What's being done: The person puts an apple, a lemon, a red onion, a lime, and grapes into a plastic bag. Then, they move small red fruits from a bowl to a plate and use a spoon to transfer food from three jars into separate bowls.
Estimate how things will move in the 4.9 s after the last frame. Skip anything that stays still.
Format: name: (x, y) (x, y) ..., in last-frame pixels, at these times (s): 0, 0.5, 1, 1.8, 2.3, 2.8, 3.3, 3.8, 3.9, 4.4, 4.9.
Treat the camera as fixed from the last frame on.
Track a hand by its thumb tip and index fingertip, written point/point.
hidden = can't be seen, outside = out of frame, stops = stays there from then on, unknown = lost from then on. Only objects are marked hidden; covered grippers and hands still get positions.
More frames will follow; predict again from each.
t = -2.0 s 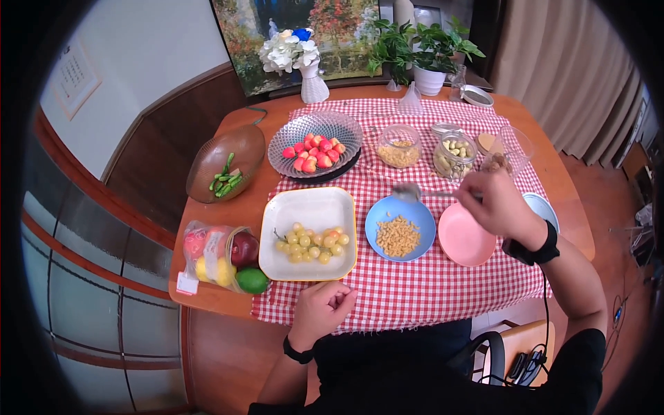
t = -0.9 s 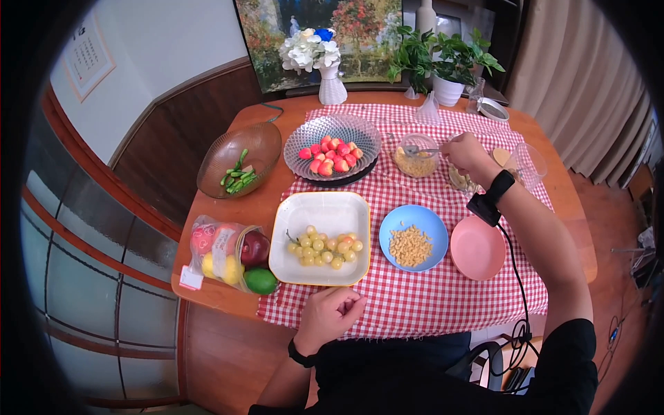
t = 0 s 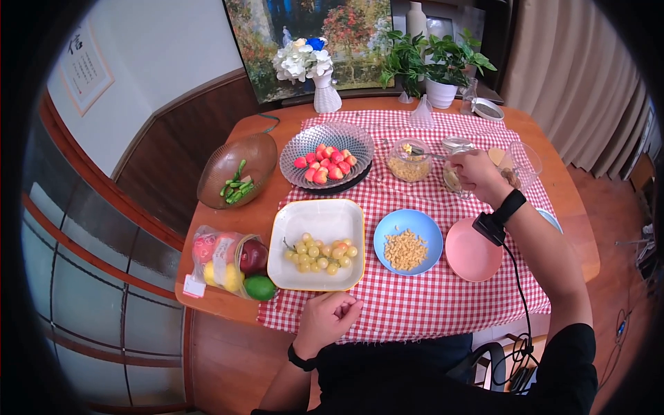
metal spoon: (432, 155) (443, 213) (444, 149) (418, 158) (421, 158) (433, 156) (443, 231) (435, 149) (429, 154) (417, 159) (428, 156)
right hand: (451, 159)/(453, 165) (473, 208)/(481, 219) (467, 152)/(471, 157) (434, 153)/(438, 160) (442, 158)/(446, 162) (457, 159)/(461, 165) (470, 227)/(474, 226) (454, 146)/(459, 151) (445, 148)/(450, 151) (436, 156)/(441, 163) (449, 158)/(451, 163)

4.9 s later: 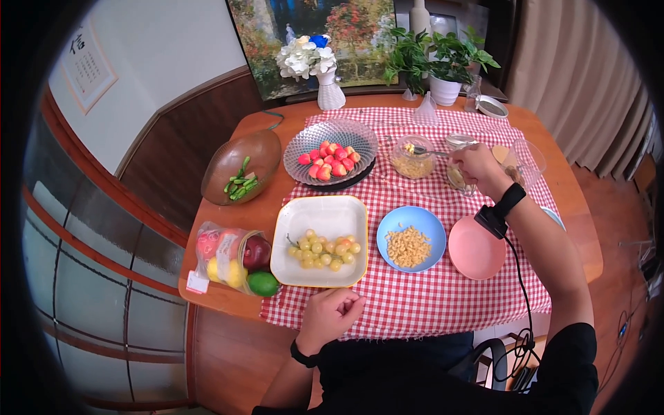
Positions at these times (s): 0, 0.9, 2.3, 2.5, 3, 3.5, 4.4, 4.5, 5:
metal spoon: (432, 153) (447, 224) (422, 156) (425, 156) (431, 152) (433, 153) (452, 153) (452, 147) (427, 153)
right hand: (453, 156)/(455, 160) (475, 219)/(482, 227) (440, 152)/(443, 158) (443, 153)/(449, 158) (452, 155)/(455, 160) (455, 155)/(458, 162) (479, 162)/(482, 166) (476, 151)/(479, 155) (439, 145)/(446, 147)

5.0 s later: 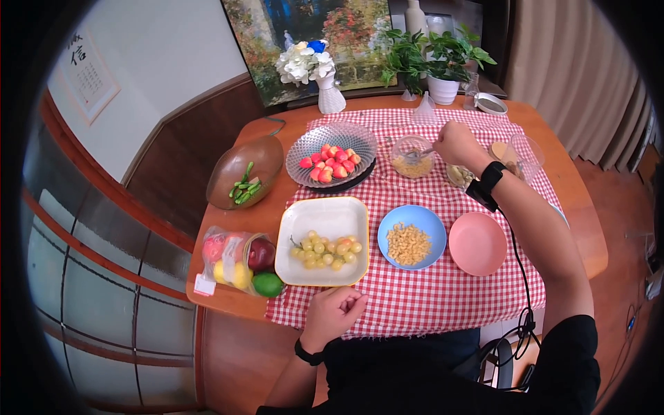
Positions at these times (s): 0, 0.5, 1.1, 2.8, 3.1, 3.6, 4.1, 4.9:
metal spoon: (425, 153) (421, 154) (438, 153) (422, 153) (424, 151) (433, 150) (441, 218) (419, 151)
right hand: (437, 144)/(444, 145) (441, 150)/(445, 156) (463, 152)/(470, 161) (437, 148)/(442, 156) (442, 148)/(447, 158) (458, 152)/(460, 160) (466, 216)/(473, 217) (433, 142)/(439, 144)

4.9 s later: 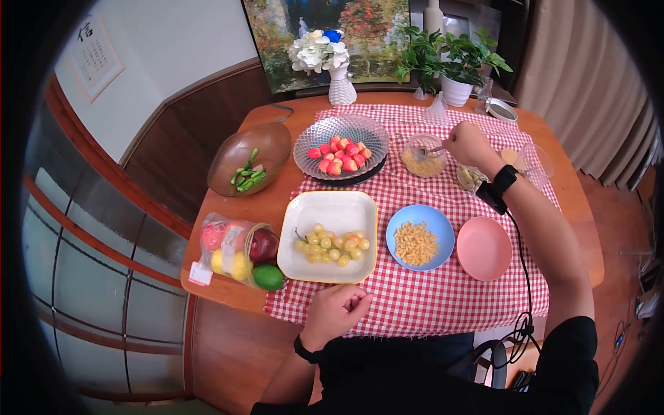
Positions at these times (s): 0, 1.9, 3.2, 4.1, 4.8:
metal spoon: (433, 150) (453, 215) (436, 150) (461, 170) (453, 146)
right hand: (447, 144)/(453, 146) (480, 223)/(486, 226) (453, 150)/(456, 160) (491, 174)/(496, 187) (468, 143)/(474, 148)

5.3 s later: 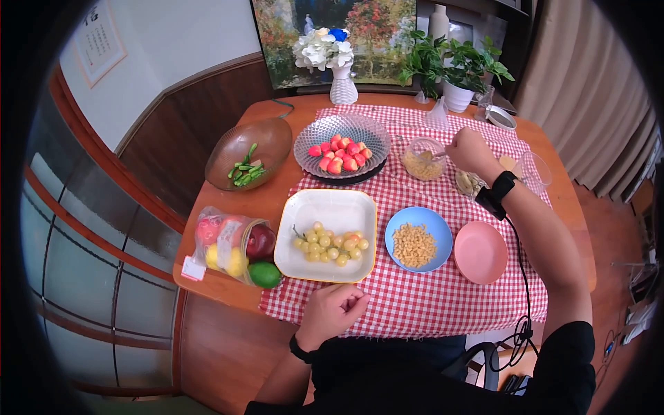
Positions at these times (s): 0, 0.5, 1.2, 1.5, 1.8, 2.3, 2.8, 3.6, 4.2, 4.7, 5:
metal spoon: (437, 155) (435, 155) (447, 156) (462, 169) (457, 236) (447, 147) (433, 156) (446, 155) (454, 226) (455, 147) (434, 156)
right hand: (449, 149)/(456, 147) (454, 153)/(456, 162) (469, 158)/(474, 166) (490, 172)/(496, 185) (485, 232)/(489, 236) (464, 144)/(470, 148) (451, 152)/(454, 161) (469, 159)/(472, 166) (483, 228)/(486, 230) (473, 143)/(480, 147) (449, 149)/(454, 151)

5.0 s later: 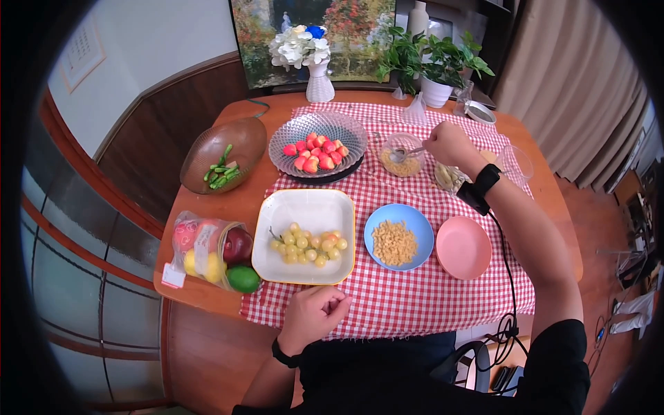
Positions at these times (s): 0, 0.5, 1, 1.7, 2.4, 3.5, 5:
metal spoon: (412, 151) (416, 155) (434, 150) (444, 194) (428, 143) (417, 150) (437, 142)
right hand: (428, 144)/(433, 146) (436, 153)/(441, 163) (460, 155)/(463, 166) (473, 199)/(478, 207) (443, 141)/(450, 144) (436, 151)/(439, 160) (460, 141)/(465, 143)

